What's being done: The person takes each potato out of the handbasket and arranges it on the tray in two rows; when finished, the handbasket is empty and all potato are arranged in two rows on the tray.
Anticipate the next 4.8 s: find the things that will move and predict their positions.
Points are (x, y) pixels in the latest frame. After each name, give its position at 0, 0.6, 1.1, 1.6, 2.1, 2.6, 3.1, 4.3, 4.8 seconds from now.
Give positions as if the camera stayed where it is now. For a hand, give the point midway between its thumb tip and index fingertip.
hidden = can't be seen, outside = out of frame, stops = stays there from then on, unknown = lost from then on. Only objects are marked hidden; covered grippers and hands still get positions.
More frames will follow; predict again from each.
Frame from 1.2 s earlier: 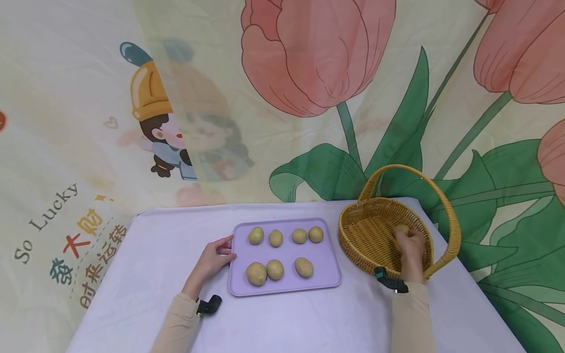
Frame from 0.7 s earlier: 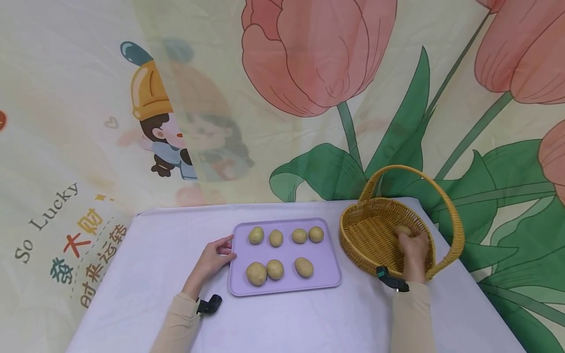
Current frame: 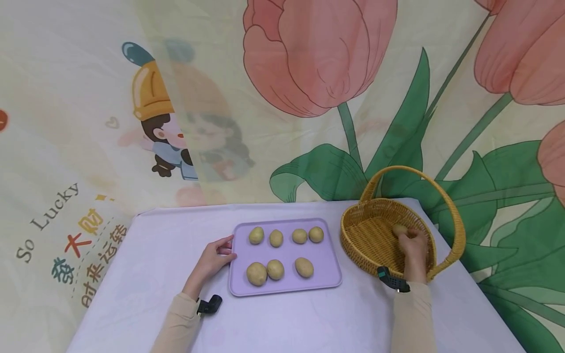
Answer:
small yellow potato: (400, 230) (400, 232) (397, 233) (394, 234) (393, 235) (392, 234) (389, 228) (376, 228) (369, 229)
right hand: (406, 233) (406, 232) (403, 232) (401, 233) (400, 233) (399, 232) (393, 226) (382, 227) (375, 227)

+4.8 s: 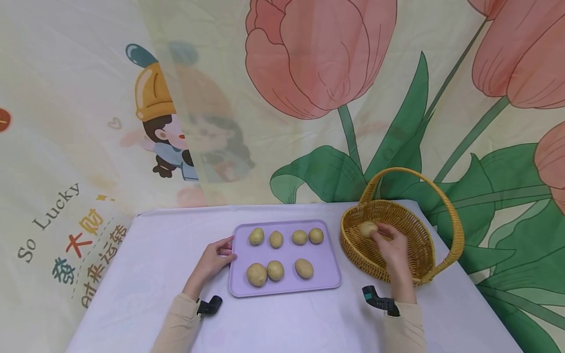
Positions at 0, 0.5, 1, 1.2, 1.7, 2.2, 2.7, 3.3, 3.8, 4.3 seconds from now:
small yellow potato: (368, 229) (362, 229) (358, 229) (357, 231) (351, 234) (346, 238) (342, 244) (333, 252) (330, 257) (326, 262)
right hand: (374, 228) (368, 227) (364, 227) (362, 228) (357, 231) (352, 236) (346, 242) (339, 251) (334, 257) (331, 260)

